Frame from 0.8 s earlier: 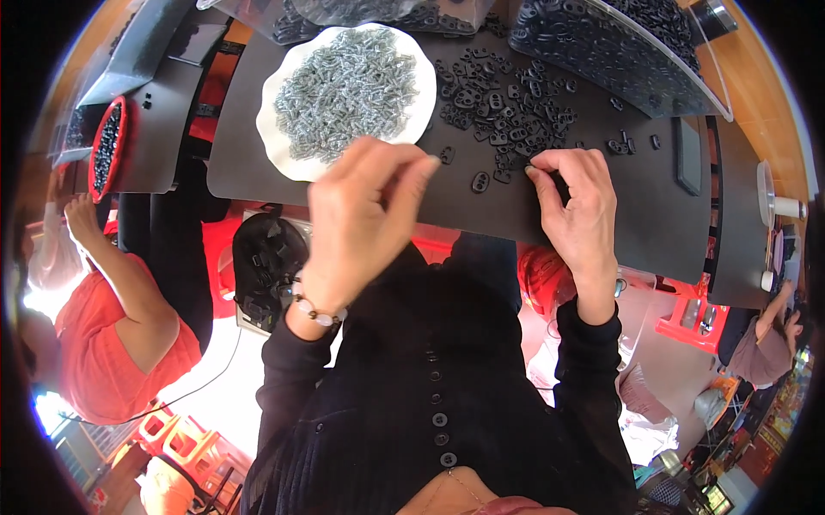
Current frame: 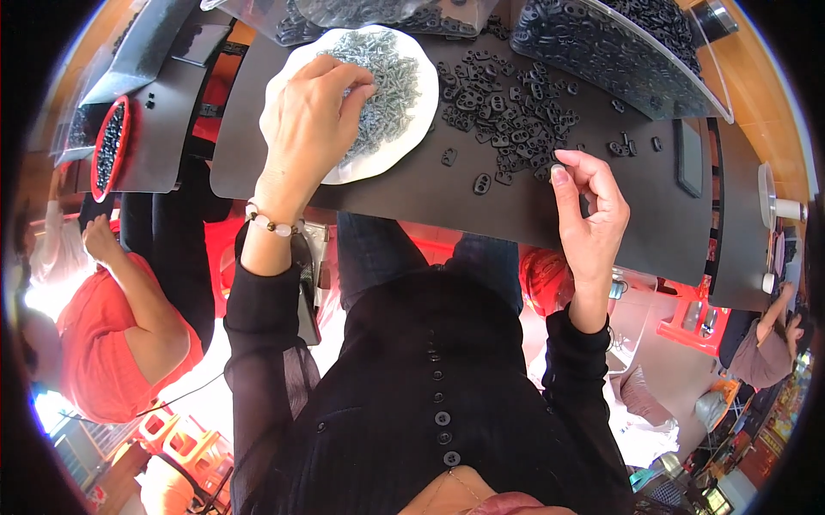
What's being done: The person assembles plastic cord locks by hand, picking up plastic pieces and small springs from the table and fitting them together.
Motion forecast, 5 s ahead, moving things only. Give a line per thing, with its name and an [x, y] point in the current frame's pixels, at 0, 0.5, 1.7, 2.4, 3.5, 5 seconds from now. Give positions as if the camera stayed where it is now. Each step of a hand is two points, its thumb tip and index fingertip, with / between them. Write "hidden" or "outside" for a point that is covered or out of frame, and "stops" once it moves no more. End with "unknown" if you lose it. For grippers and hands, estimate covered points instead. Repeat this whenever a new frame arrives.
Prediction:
small black plastic cord lock plunger: [556, 162] [539, 165] [415, 128] hidden hidden [501, 221]
small metal spring: hidden hidden [376, 122] hidden hidden [496, 221]
left hand: [363, 89]/[363, 79] [354, 79]/[349, 75] [364, 118]/[360, 111] [366, 138]/[365, 135] [391, 130]/[398, 151] [484, 219]/[480, 217]
right hand: [556, 172]/[562, 157] [547, 166]/[545, 161] [421, 127]/[414, 127] [383, 132]/[387, 136] [413, 150]/[411, 142] [506, 222]/[506, 209]

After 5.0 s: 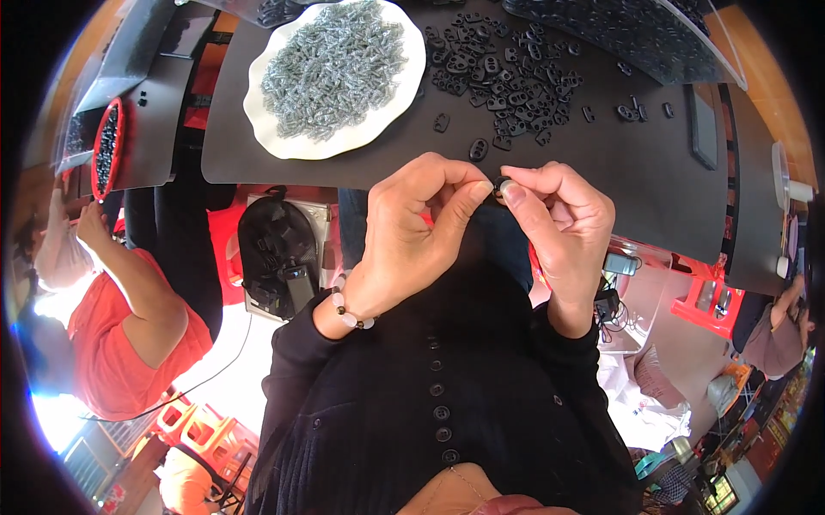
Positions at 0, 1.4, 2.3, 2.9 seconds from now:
small black plastic cord lock plunger: [500, 189] [496, 200] [550, 180] [546, 179]
small metal spring: [495, 189] [492, 196] [542, 178] [538, 177]
left hand: [482, 188]/[477, 186] [481, 194]/[476, 192] [467, 164]/[481, 142] [485, 177]/[467, 147]
right hand: [506, 191]/[505, 176] [502, 198]/[499, 189] [559, 184]/[556, 171] [554, 184]/[552, 169]

